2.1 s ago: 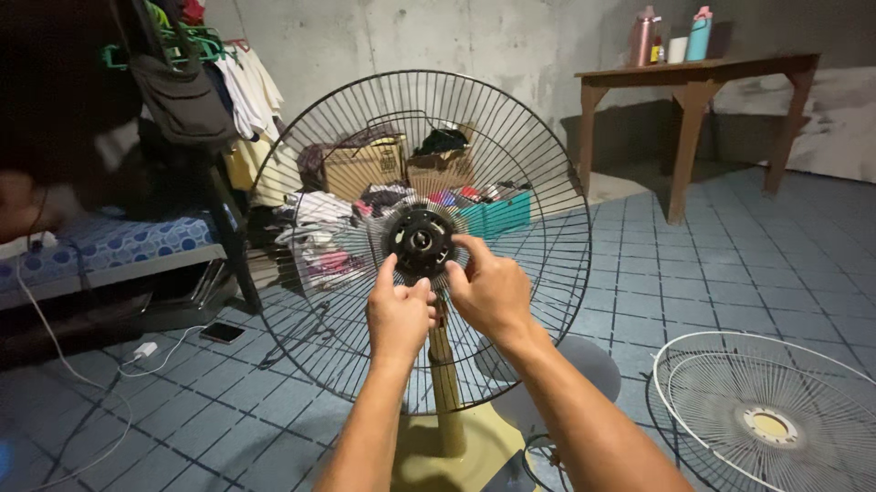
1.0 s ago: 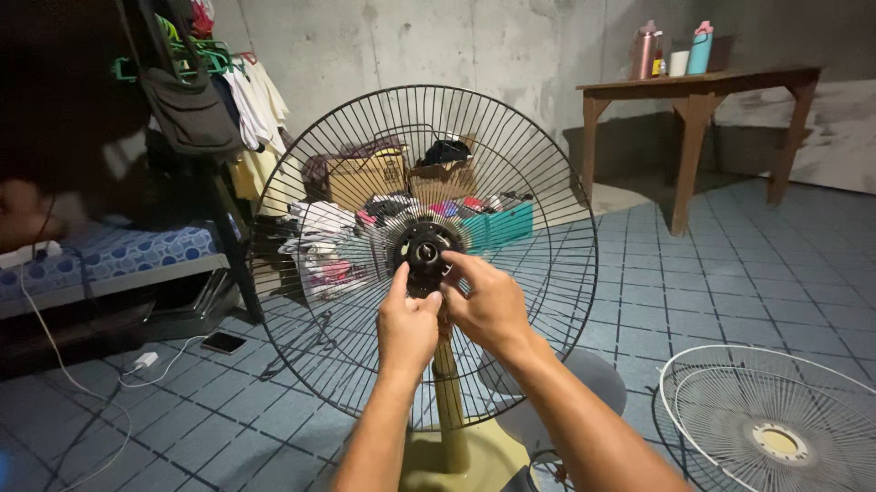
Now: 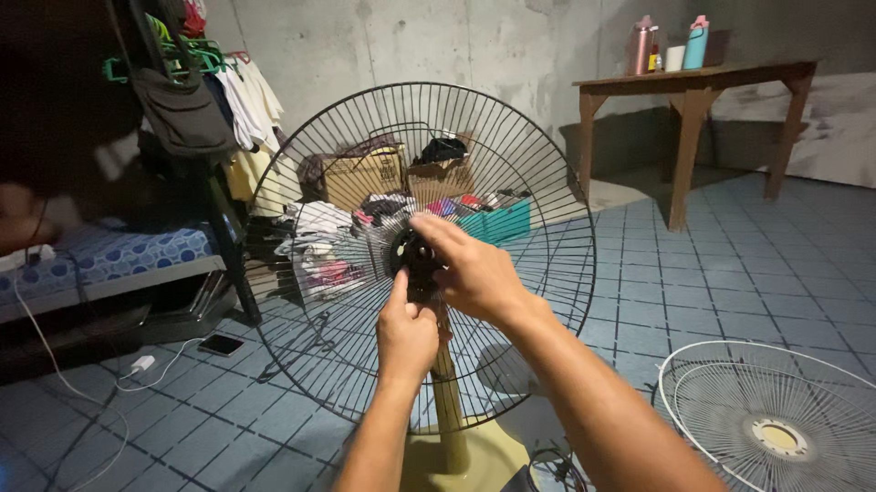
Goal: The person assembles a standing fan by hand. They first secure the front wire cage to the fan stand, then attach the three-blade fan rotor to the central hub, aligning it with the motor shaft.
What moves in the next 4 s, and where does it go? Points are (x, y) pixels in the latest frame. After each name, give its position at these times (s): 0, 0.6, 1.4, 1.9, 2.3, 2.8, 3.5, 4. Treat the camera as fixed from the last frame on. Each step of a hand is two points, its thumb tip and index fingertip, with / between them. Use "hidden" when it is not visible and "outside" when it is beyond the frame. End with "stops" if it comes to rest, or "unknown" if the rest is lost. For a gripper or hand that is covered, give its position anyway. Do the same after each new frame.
left hand: (428, 311)/(406, 268) (429, 301)/(405, 264) (431, 276)/(414, 237) (433, 277)/(409, 257) (425, 276)/(416, 244) (441, 278)/(409, 258) (443, 279)/(405, 251) (438, 274)/(411, 256)
right hand: (442, 277)/(416, 220) (424, 280)/(439, 236) (472, 287)/(460, 229) (448, 273)/(424, 231) (441, 278)/(452, 253) (450, 258)/(427, 234) (450, 261)/(448, 246) (441, 253)/(449, 248)

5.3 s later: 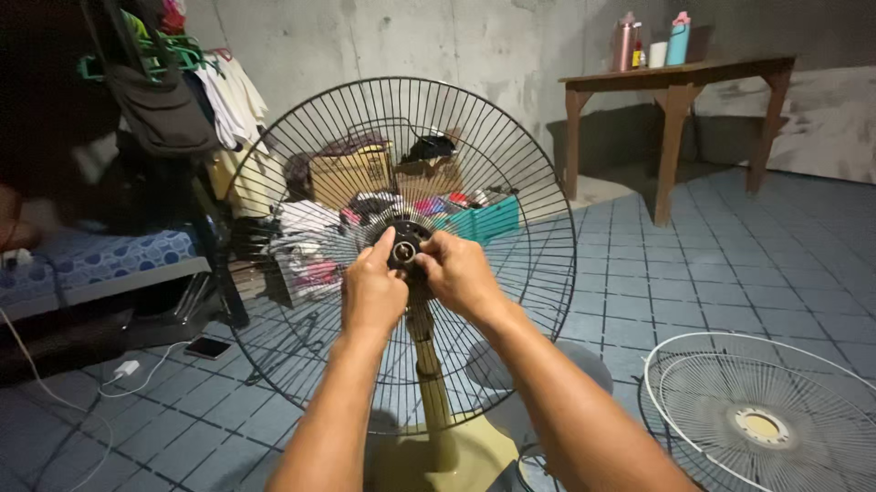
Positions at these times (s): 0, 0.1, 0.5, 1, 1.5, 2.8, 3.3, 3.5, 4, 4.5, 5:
left hand: (399, 270)/(392, 226) (410, 268)/(381, 228) (418, 268)/(384, 243) (419, 268)/(392, 241) (409, 281)/(388, 238) (391, 289)/(383, 245) (393, 296)/(382, 242) (395, 294)/(383, 239) (420, 271)/(386, 240) (421, 268)/(390, 243) (397, 271)/(402, 234)
right hand: (420, 255)/(425, 248) (421, 250)/(422, 244) (416, 244)/(407, 231) (418, 248)/(417, 235) (421, 268)/(427, 246) (406, 271)/(393, 229) (399, 265)/(405, 230) (392, 260)/(423, 236) (429, 250)/(416, 223) (414, 243)/(407, 228) (416, 258)/(423, 249)

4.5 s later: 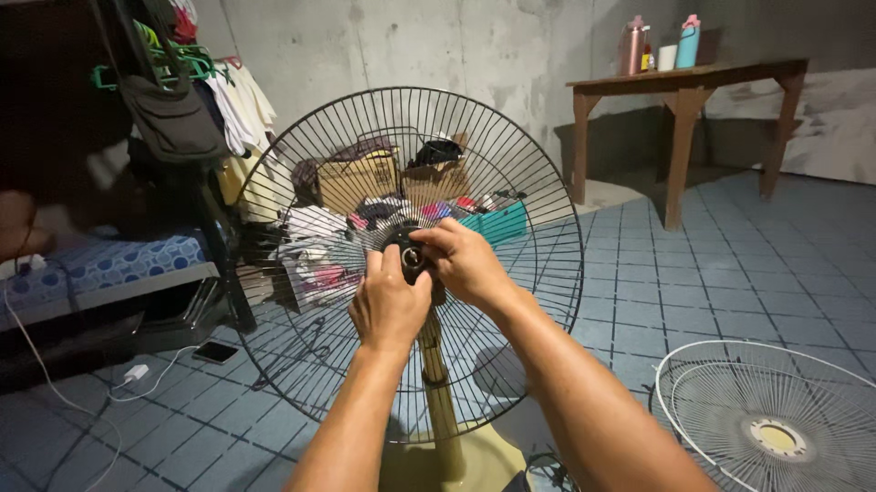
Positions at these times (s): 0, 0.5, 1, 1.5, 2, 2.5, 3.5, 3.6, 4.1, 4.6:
left hand: (428, 276)/(398, 251) (405, 279)/(409, 241) (425, 281)/(386, 259) (424, 273)/(397, 271) (422, 286)/(401, 275) (412, 283)/(394, 253) (397, 293)/(388, 252) stops
right hand: (422, 251)/(414, 236) (424, 265)/(431, 256) (420, 251)/(415, 233) (420, 248)/(416, 239) (425, 253)/(430, 248) (425, 257)/(429, 250) (408, 281)/(399, 235) (410, 287)/(399, 238) (414, 282)/(409, 234) (407, 282)/(412, 238)

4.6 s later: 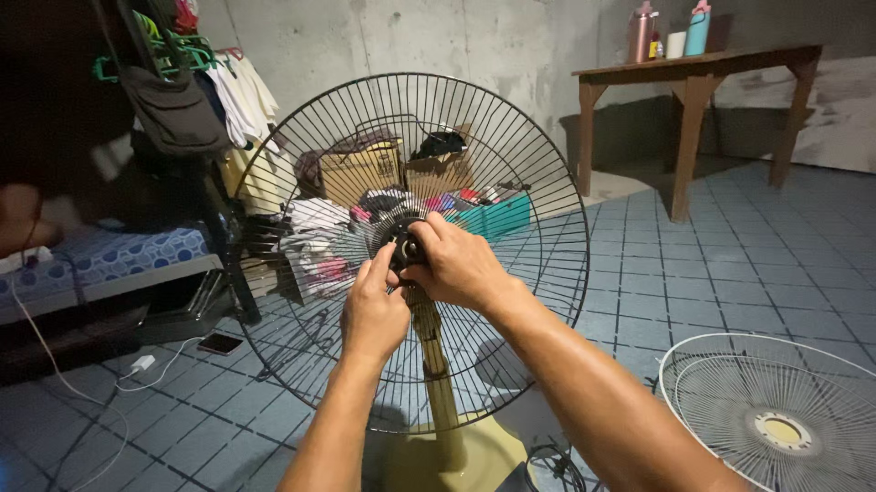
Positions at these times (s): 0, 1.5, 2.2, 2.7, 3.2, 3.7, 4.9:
right hand: (409, 277)/(414, 232) (388, 260)/(430, 246) (399, 268)/(427, 238) (411, 276)/(427, 229) (409, 263)/(410, 230) (398, 265)/(439, 244) (419, 274)/(412, 218)

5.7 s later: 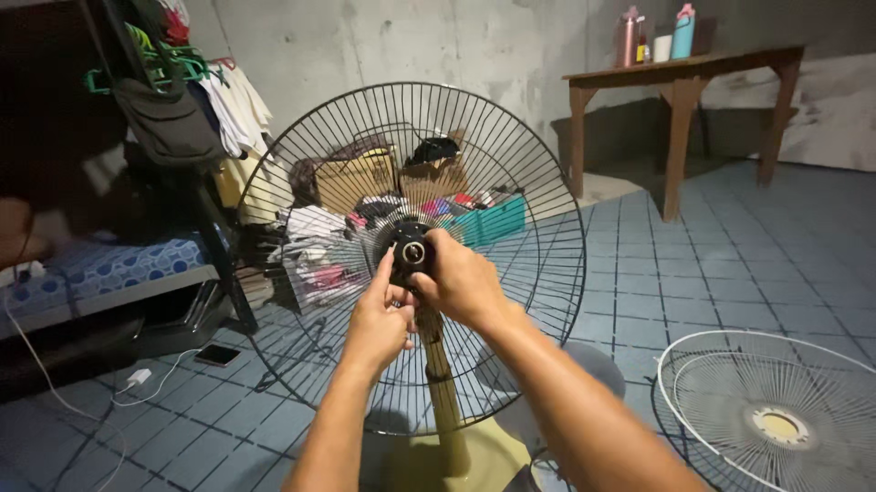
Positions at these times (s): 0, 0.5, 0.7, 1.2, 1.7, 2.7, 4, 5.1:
left hand: (410, 311)/(390, 250) (415, 307)/(396, 248) (403, 316)/(394, 257) (404, 288)/(398, 251) (400, 299)/(407, 248) (412, 297)/(399, 254) (401, 291)/(376, 248) (421, 311)/(393, 249)
right hand: (411, 277)/(428, 237) (406, 272)/(426, 237) (395, 267)/(437, 256) (421, 286)/(411, 234) (401, 269)/(442, 257) (400, 273)/(433, 250) (413, 277)/(424, 221) (428, 282)/(419, 234)

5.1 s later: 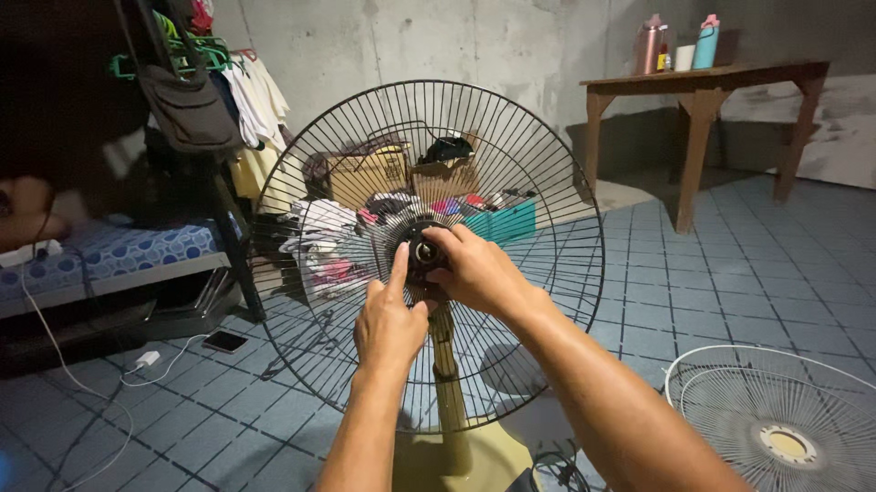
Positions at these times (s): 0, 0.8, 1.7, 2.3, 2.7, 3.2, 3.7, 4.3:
left hand: (427, 308)/(401, 244) (424, 309)/(394, 245) (418, 301)/(381, 247) (416, 307)/(387, 248) (407, 309)/(389, 248) (422, 304)/(388, 246) stops
right hand: (435, 280)/(428, 231) (427, 283)/(432, 235) (425, 275)/(428, 230) (421, 278)/(435, 238) (400, 258)/(449, 253) (428, 282)/(430, 229) (416, 269)/(445, 243) (418, 277)/(448, 237)

